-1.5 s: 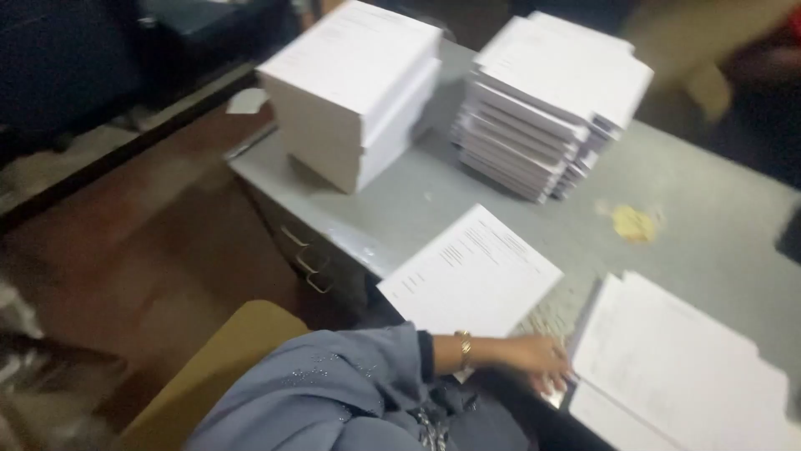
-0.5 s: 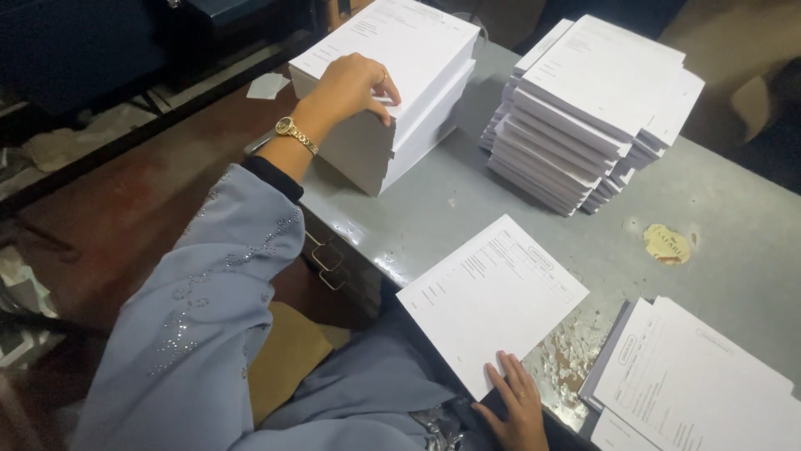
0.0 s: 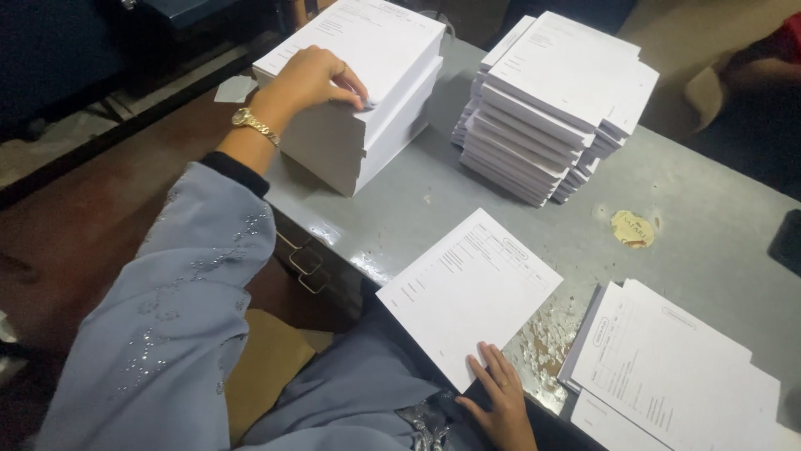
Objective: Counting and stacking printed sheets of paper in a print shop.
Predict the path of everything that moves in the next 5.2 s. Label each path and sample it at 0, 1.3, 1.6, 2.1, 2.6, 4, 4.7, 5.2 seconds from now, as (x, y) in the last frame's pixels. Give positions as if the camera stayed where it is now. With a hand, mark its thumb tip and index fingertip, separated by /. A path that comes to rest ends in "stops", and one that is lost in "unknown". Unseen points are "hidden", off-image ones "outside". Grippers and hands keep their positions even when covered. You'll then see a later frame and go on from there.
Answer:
bundle of printed sheets: (350, 53) (480, 269) (489, 226) (459, 270) (452, 273) (454, 337) (484, 316) (495, 316)
thin set of printed sheets: (469, 296) (469, 296) (469, 296) (482, 313) (534, 357) hidden hidden hidden
left hand: (364, 106)/(364, 97) (434, 172)/(492, 176) (487, 228)/(500, 223) (410, 307)/(440, 309) (395, 313)/(431, 313) (417, 367)/(424, 360) (404, 305)/(402, 288) (431, 289)/(432, 262)
right hand: (458, 395)/(468, 356) (467, 404)/(471, 385) (462, 404)/(460, 406) (474, 377)/(465, 378) (573, 420)/(589, 401) (503, 406)/(508, 390) (537, 389)/(541, 379) (543, 360)/(572, 341)

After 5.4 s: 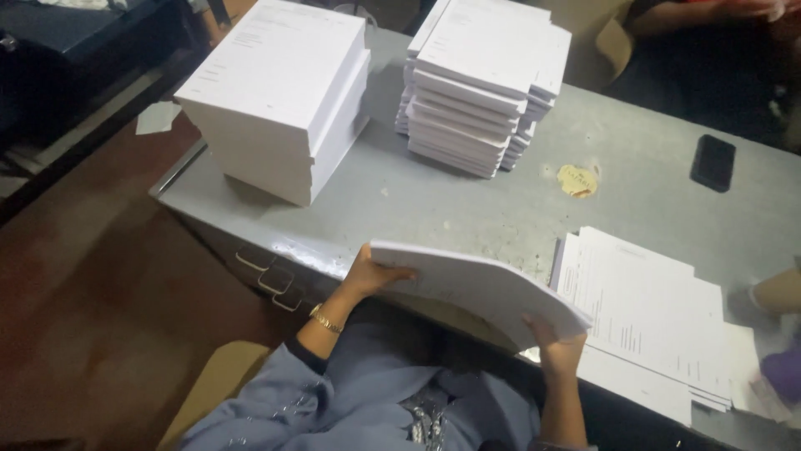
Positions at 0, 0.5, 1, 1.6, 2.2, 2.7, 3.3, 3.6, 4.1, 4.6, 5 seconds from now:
bundle of printed sheets: (476, 291) (469, 301) (472, 297) (472, 294) (475, 270) (442, 314) (443, 297) (435, 304) (435, 327) (499, 250) (486, 261)
left hand: (414, 277)/(406, 257) (415, 286)/(399, 274) (432, 272)/(408, 278) (419, 280)/(404, 268) (418, 272)/(405, 264) (394, 284)/(402, 294) (417, 325)/(405, 305) (402, 329)/(394, 310) (391, 333)/(393, 302) (424, 266)/(424, 248) (420, 267)/(422, 254)
right hand: (529, 316)/(545, 302) (533, 322)/(549, 302) (527, 321)/(544, 307) (516, 319)/(531, 310) (509, 318)/(515, 312) (494, 355)/(493, 343) (461, 356)/(462, 348) (488, 362)/(473, 349) (475, 353)/(478, 334) (513, 298)/(527, 282) (505, 318)/(522, 301)

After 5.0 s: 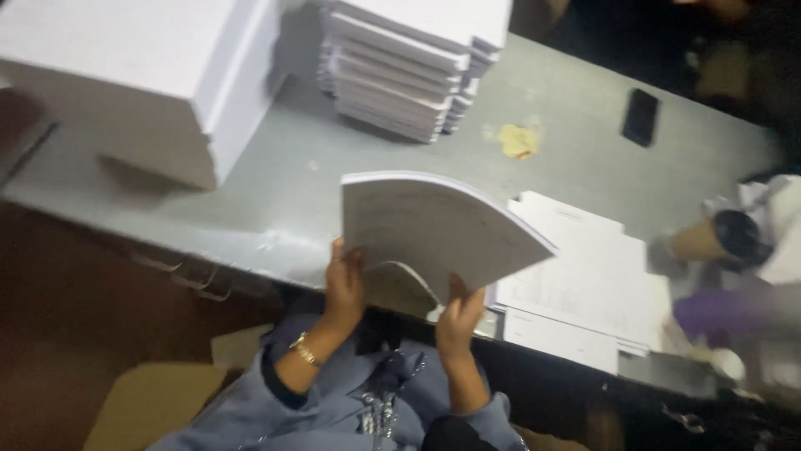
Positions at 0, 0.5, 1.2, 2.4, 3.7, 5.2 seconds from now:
bundle of printed sheets: (432, 236) (437, 249) (421, 237) (390, 297) stops
left hand: (359, 253)/(360, 237) (352, 263)/(356, 251) (348, 251)/(355, 243) (341, 303)/(345, 305) (338, 310)/(336, 303) (338, 309)/(328, 297)
right hand: (453, 291)/(470, 272) (455, 283)/(466, 267) (450, 283)/(462, 266) (428, 319)/(436, 301) (428, 327)/(436, 318) (430, 322)/(434, 308)

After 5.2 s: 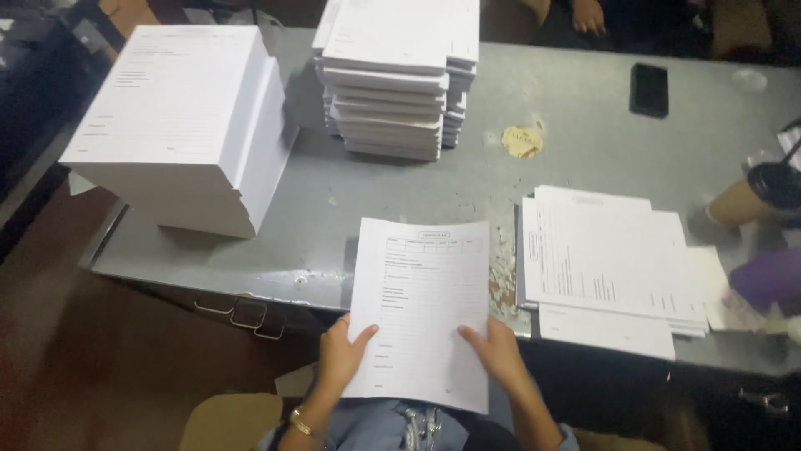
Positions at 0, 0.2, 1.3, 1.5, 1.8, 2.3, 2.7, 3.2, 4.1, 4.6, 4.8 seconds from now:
bundle of printed sheets: (421, 313) (416, 309) (420, 302) (425, 296) (441, 275) (426, 268) (422, 259) (422, 254) (427, 249) stops
left hand: (372, 328)/(363, 319) (371, 327)/(361, 319) (380, 315)/(360, 305) (382, 303)/(362, 291) (391, 272)/(371, 250) (442, 259)/(448, 259) (441, 257)/(448, 262) (438, 262)/(448, 261) (440, 263)/(449, 261) (439, 259)/(450, 260) (434, 257)/(433, 235)
right hand: (462, 329)/(465, 314) (462, 322)/(464, 313) (456, 320)/(473, 319) (456, 319)/(474, 315) (462, 295)/(483, 297) (489, 273)/(461, 262) (447, 286)/(464, 261) (434, 283)/(466, 248) (436, 288)/(469, 255) stops

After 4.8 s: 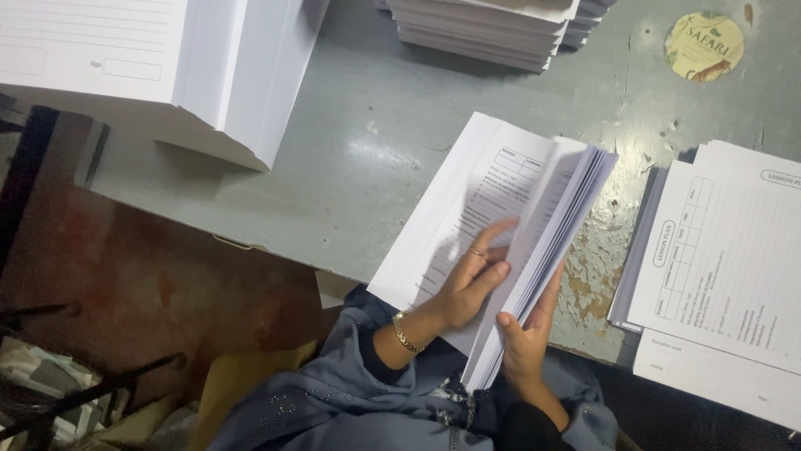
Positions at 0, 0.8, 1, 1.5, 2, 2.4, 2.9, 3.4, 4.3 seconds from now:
left hand: (507, 267)/(512, 226) (515, 280)/(532, 253) (503, 268)/(509, 223) (514, 280)/(530, 247) (505, 274)/(528, 247) (512, 276)/(528, 246) (516, 282)/(529, 249) (507, 275)/(530, 246) (513, 274)/(524, 234)

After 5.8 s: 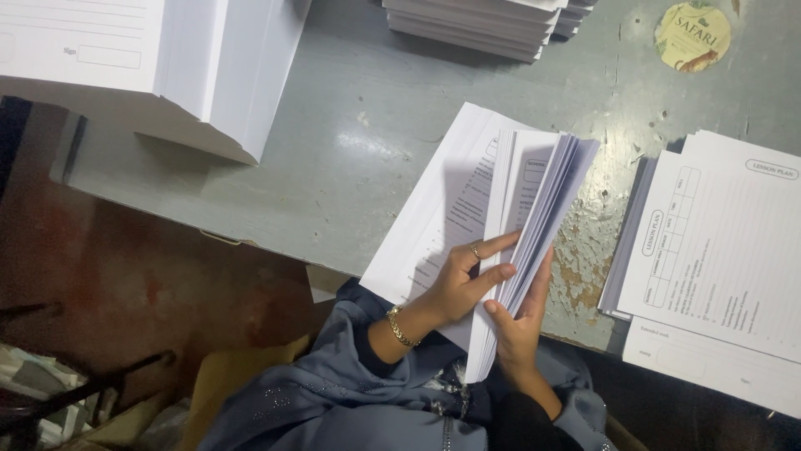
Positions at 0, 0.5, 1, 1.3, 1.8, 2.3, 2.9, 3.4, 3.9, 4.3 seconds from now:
bundle of printed sheets: (492, 233) (492, 232) (492, 232) (491, 232) (488, 247) (410, 253) (333, 333) (506, 330) (507, 302) (508, 288)
left hand: (519, 270)/(528, 233) (505, 256)/(526, 221) (518, 266)/(532, 231) (516, 265)/(529, 229) (507, 261)/(509, 245) (408, 263)/(407, 248) (340, 424)/(324, 388) (391, 326)/(384, 288) (410, 306)/(413, 276) (415, 275)/(403, 259)
right hand: (479, 298)/(552, 247) (481, 298)/(554, 245) (483, 297)/(556, 246) (482, 297)/(555, 246) (523, 292)/(562, 257) (426, 419)/(493, 372) (482, 413)/(496, 392) (606, 379)/(603, 357) (574, 326)/(598, 299) (583, 319)/(614, 292)

